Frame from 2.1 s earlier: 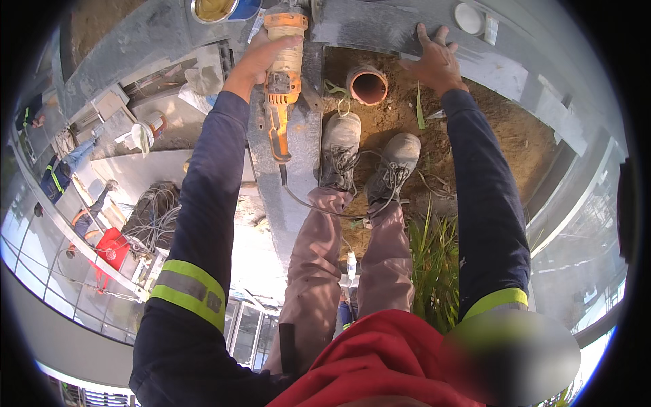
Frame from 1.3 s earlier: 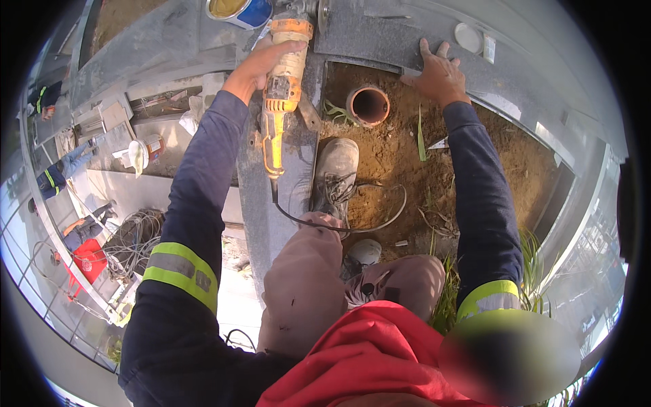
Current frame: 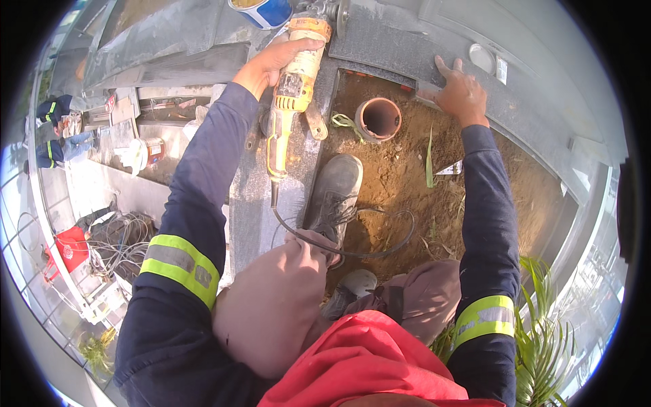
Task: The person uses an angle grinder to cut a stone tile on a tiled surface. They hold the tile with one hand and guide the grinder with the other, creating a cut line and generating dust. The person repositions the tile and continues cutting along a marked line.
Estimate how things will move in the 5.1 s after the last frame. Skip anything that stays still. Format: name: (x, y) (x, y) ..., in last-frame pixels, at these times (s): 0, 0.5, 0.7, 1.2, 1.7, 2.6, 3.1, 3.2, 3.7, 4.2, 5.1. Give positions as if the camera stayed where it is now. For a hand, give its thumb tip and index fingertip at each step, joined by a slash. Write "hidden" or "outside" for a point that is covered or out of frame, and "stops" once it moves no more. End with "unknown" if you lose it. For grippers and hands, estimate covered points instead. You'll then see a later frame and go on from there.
right hand: (421, 93)/(437, 55) (423, 95)/(438, 55) (423, 95)/(438, 56) (422, 95)/(438, 55) (421, 95)/(437, 55) (421, 94)/(438, 54) (419, 94)/(438, 53) (419, 94)/(438, 53) (422, 94)/(438, 54) (420, 94)/(437, 55) (443, 91)/(446, 60)

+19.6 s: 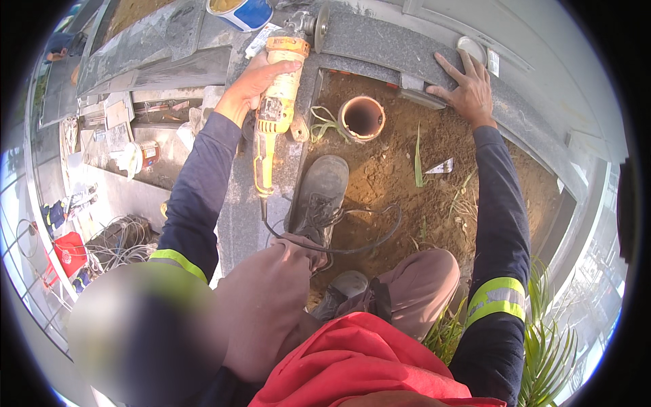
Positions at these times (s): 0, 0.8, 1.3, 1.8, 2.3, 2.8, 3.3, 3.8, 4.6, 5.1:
orange angle grinder: (276, 103) (275, 105) (276, 103) (277, 103) (277, 103) (277, 105) (259, 109) (262, 114) (359, 138) (428, 210)
left hand: (300, 65)/(298, 54) (298, 68)/(295, 56) (299, 66)/(296, 52) (300, 63)/(297, 53) (299, 68)/(296, 53) (299, 68)/(297, 55) (274, 65)/(274, 55) (270, 69)/(272, 51) (376, 92)/(386, 79) (461, 173)/(477, 172)

